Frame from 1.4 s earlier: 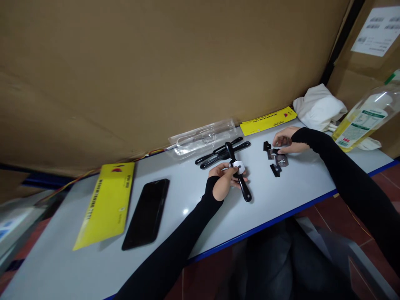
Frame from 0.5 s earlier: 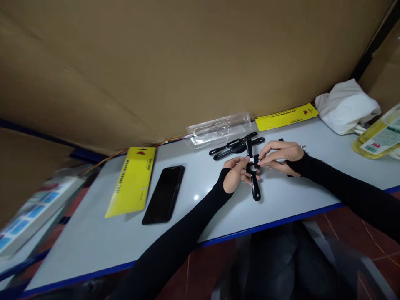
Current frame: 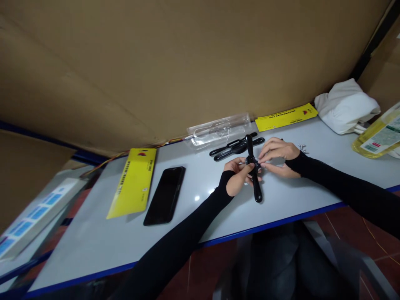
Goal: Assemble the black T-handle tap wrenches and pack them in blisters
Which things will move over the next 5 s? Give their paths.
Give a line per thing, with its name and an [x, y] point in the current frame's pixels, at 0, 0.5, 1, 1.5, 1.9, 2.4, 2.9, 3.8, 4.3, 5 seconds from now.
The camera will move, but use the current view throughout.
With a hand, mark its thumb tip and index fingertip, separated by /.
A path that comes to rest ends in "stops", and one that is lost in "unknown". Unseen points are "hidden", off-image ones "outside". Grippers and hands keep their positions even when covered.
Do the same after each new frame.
left hand: [261, 164]/[250, 164] [258, 164]/[246, 164] [260, 163]/[248, 164] [262, 164]/[251, 165] [264, 164]/[252, 165] [264, 166]/[253, 166] [266, 168]/[258, 168] [263, 167]/[256, 163] stops
right hand: [261, 164]/[259, 164] [301, 144]/[296, 140] [296, 149]/[295, 143] [264, 157]/[259, 157] [260, 162]/[254, 163] [259, 167]/[254, 168] [255, 169]/[264, 167] [254, 164]/[268, 166] [254, 165]/[266, 166] [259, 163]/[264, 164]

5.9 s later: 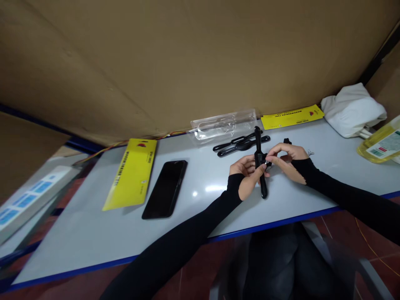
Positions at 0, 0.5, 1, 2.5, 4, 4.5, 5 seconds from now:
right hand: [264, 158]/[268, 159] [265, 161]/[267, 161] [264, 161]/[267, 161] [261, 157]/[269, 160] [267, 163]/[276, 169] [265, 167]/[274, 169] [264, 168]/[267, 165]

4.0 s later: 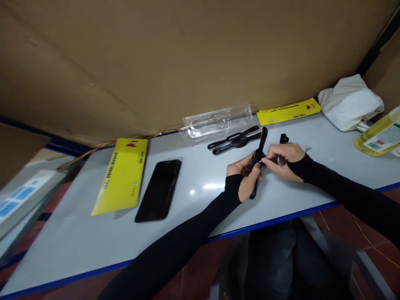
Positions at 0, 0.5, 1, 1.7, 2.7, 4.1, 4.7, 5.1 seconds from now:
left hand: [264, 162]/[263, 151] [267, 163]/[267, 156] [267, 166]/[266, 155] [267, 163]/[266, 152] [267, 165]/[268, 155] [264, 162]/[268, 157] [264, 162]/[269, 159] [265, 163]/[269, 162]
right hand: [264, 160]/[273, 165] [262, 164]/[271, 165] [261, 165]/[264, 162] [262, 167]/[268, 168] [265, 163]/[268, 148] [262, 164]/[263, 154] [259, 161]/[263, 153] [257, 164]/[262, 154]

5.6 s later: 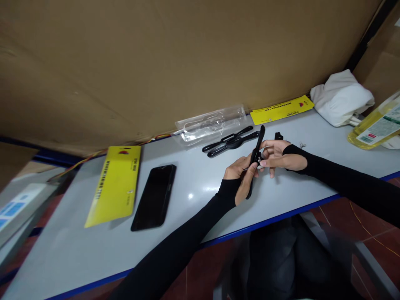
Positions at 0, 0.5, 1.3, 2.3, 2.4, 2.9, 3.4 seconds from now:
black two-handled tool body: [255, 157] [254, 157] [256, 157] [268, 160] [268, 159] [265, 147] [260, 152]
small black clamp plate: [259, 158] [257, 157] [259, 158] [267, 153] [267, 152] [267, 144] hidden
clear plastic blister: [211, 124] [211, 124] [211, 124] [200, 109] [199, 110] [242, 147] [261, 160]
left hand: [258, 164]/[265, 164] [257, 163]/[263, 159] [262, 166]/[265, 160] [213, 139]/[205, 136] [219, 142]/[210, 139] [262, 169]/[246, 157] [266, 159]/[255, 153]
right hand: [257, 169]/[258, 154] [253, 157]/[258, 150] [260, 166]/[258, 152] [262, 165]/[252, 151] [262, 163]/[252, 149] [260, 151]/[255, 129] [256, 155]/[253, 143]

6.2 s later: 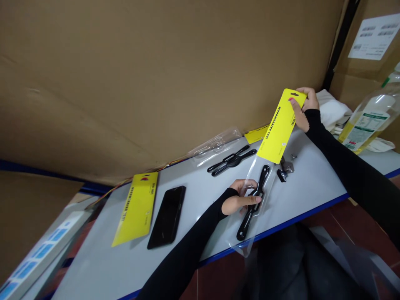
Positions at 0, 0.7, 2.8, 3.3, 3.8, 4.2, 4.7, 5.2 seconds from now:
black two-handled tool body: [254, 201] [248, 214] hidden hidden hidden hidden hidden hidden
clear plastic blister: [253, 204] [248, 220] [151, 197] [142, 201] [129, 207] stops
yellow backing card: [282, 126] [252, 166] [149, 196] [141, 200] [131, 206] stops
left hand: [266, 200]/[261, 192] [253, 171]/[259, 181] [160, 198]/[145, 191] unknown
right hand: [289, 100]/[292, 90] [256, 138]/[263, 129] [262, 157]/[258, 138] [252, 150]/[251, 139] [258, 152]/[260, 146] [259, 154]/[260, 150] [279, 163]/[272, 152] [271, 156]/[273, 151]

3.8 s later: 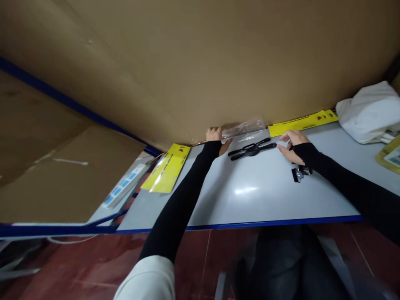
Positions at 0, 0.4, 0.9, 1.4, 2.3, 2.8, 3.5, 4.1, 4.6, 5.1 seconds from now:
black two-handled tool body: [252, 151] [252, 151] [250, 148] [252, 157] [262, 166] [262, 160] [261, 147] [262, 163] [269, 167] [266, 168]
flat steel blade: [296, 159] [296, 159] [296, 159] [296, 159] [291, 157] [286, 155] [274, 149] [279, 145] [271, 166] [268, 166]
left hand: [231, 140]/[226, 131] [246, 149]/[243, 139] [249, 154]/[253, 147] [259, 157]/[252, 155] [269, 169]/[267, 162] [265, 165]/[266, 154] [258, 158]/[264, 153] [267, 159]/[272, 168] [272, 164]/[271, 173] [272, 164]/[267, 171]
right hand: [278, 147]/[281, 143] [278, 150]/[280, 147] [298, 163]/[293, 151] [291, 155]/[295, 149] [290, 161]/[296, 152] [286, 156]/[288, 154] [262, 153]/[273, 150] [272, 146]/[275, 146] [269, 161]/[268, 149] [270, 162]/[265, 164]

